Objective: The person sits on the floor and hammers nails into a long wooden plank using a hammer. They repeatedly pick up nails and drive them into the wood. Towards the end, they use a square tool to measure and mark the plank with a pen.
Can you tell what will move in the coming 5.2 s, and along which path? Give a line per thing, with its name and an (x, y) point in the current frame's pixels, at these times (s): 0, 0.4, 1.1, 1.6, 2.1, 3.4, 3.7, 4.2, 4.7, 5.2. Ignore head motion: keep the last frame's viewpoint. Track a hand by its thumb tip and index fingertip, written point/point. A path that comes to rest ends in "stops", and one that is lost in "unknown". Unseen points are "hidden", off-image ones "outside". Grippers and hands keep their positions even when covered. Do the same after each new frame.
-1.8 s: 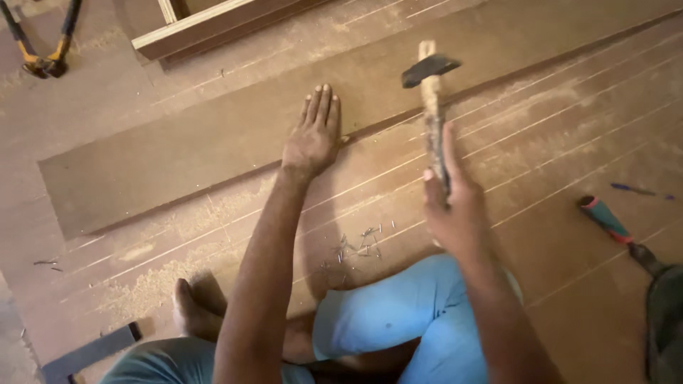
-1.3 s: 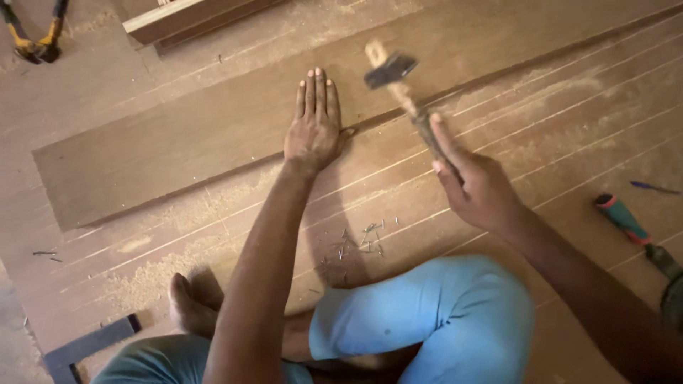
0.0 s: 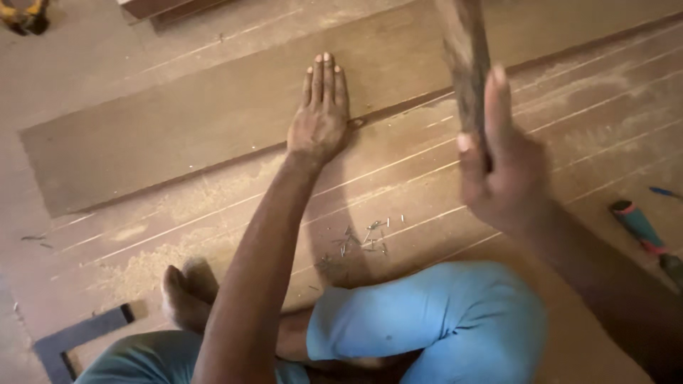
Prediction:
hammer with wooden handle: (467, 69) (508, 79) (440, 90) (528, 134) (529, 178) (518, 173) (518, 175) (522, 176) (516, 175) (506, 179)
left hand: (365, 121)/(336, 67) (364, 114)/(335, 59) (366, 112)/(337, 59) (352, 105)/(332, 64) (393, 238)/(412, 216) (371, 223)/(373, 211) (348, 222)/(349, 213) (359, 231)/(353, 214) (366, 234)/(366, 218) (370, 241)/(365, 232)
right hand: (458, 142)/(489, 81) (484, 142)/(534, 87) (450, 150)/(465, 103) (520, 201)/(555, 135) (499, 210)/(547, 174) (486, 210)/(535, 171) (488, 212)/(535, 171) (491, 210)/(542, 172) (484, 210)/(505, 178) (477, 209)/(486, 188)

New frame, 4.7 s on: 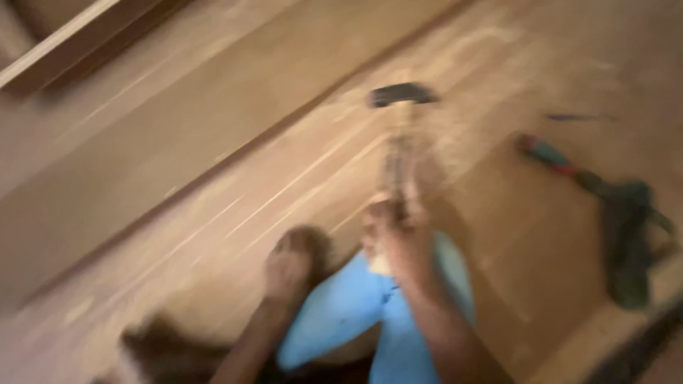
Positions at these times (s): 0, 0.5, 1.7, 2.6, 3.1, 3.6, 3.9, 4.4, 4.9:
hammer with wooden handle: (399, 160) (397, 165) (332, 169) (343, 180) stops
black metal try square: hidden hidden outside outside (229, 124) (253, 97) (252, 96) (254, 89) (257, 90)
left hand: (311, 246)/(307, 231) (314, 252)/(308, 244) outside outside (228, 247)/(192, 193) (293, 195)/(279, 116) (291, 177)/(268, 105) (287, 157)/(270, 107) (292, 171)/(273, 100)
right hand: (378, 196)/(397, 164) (379, 197)/(388, 177) (329, 205)/(333, 157) outside/(62, 347) (258, 223)/(256, 218) (250, 182)/(252, 179) (255, 175)/(257, 163) (281, 151)/(279, 153) (286, 143)/(288, 147)

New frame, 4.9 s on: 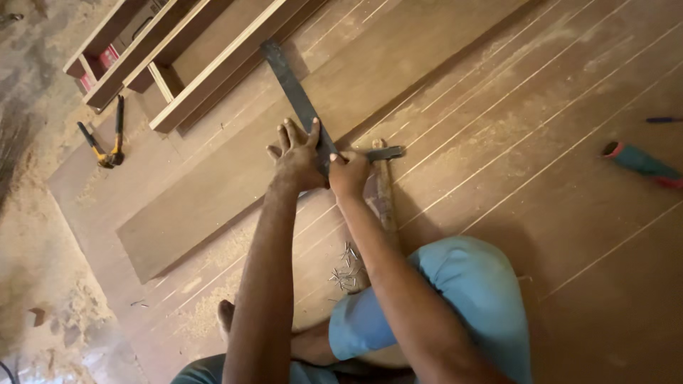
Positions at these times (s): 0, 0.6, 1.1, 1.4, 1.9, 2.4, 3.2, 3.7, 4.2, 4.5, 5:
black metal try square: (303, 111) (301, 104) (302, 107) (298, 108) (297, 108) (296, 110) (295, 109) (299, 110) (298, 104) (288, 109) (295, 104)
blue ballpoint pen: (665, 119) (665, 119) (665, 119) (665, 119) (665, 119) (665, 119) (665, 119) (665, 119) (665, 119) (665, 119) (682, 112)
left hand: (334, 184)/(314, 119) (335, 170)/(306, 113) (327, 180)/(308, 119) (326, 181)/(306, 122) (322, 180)/(306, 122) (319, 181)/(304, 127) (320, 182)/(306, 122) (319, 186)/(306, 116) (316, 185)/(305, 116) (308, 181)/(295, 114) (318, 182)/(303, 116)
right hand: (333, 156)/(336, 160) (338, 147)/(332, 156) (335, 148)/(333, 157) (332, 151)/(330, 158) (329, 152)/(333, 166) (326, 155)/(323, 160) (329, 151)/(327, 157) (333, 149)/(332, 152) (332, 146)/(331, 152) (461, 135)/(445, 124) outside

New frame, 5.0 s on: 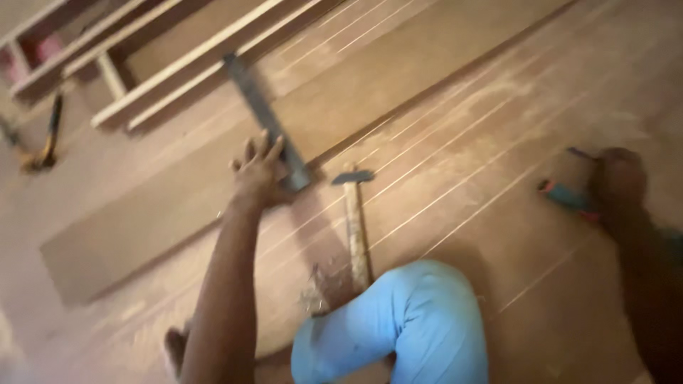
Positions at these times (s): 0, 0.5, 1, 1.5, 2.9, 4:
black metal try square: (272, 126) (266, 119) (259, 121) (258, 118) (253, 119) (83, 302)
blue ballpoint pen: (592, 158) (413, 93) (255, 86) (268, 88) (351, 196) hidden
left hand: (291, 205)/(280, 138) (286, 203)/(277, 130) (282, 204)/(273, 132) (282, 202)/(271, 131) (282, 203)/(267, 130) (124, 324)/(98, 309)
right hand: (598, 157)/(603, 157) (424, 89)/(405, 85) (287, 97)/(270, 75) (270, 88)/(264, 86) (359, 198)/(361, 202) (340, 233)/(360, 231)

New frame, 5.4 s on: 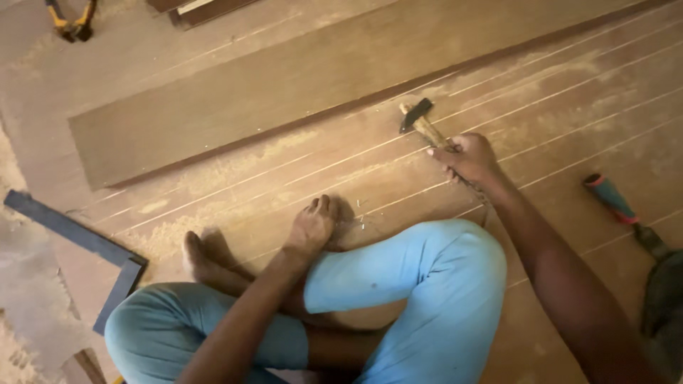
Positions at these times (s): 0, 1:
hammer with wooden handle: (440, 144) (446, 160)
left hand: (329, 216)/(333, 202) (347, 65)/(343, 58)
right hand: (431, 153)/(444, 163) (459, 185)/(446, 186)

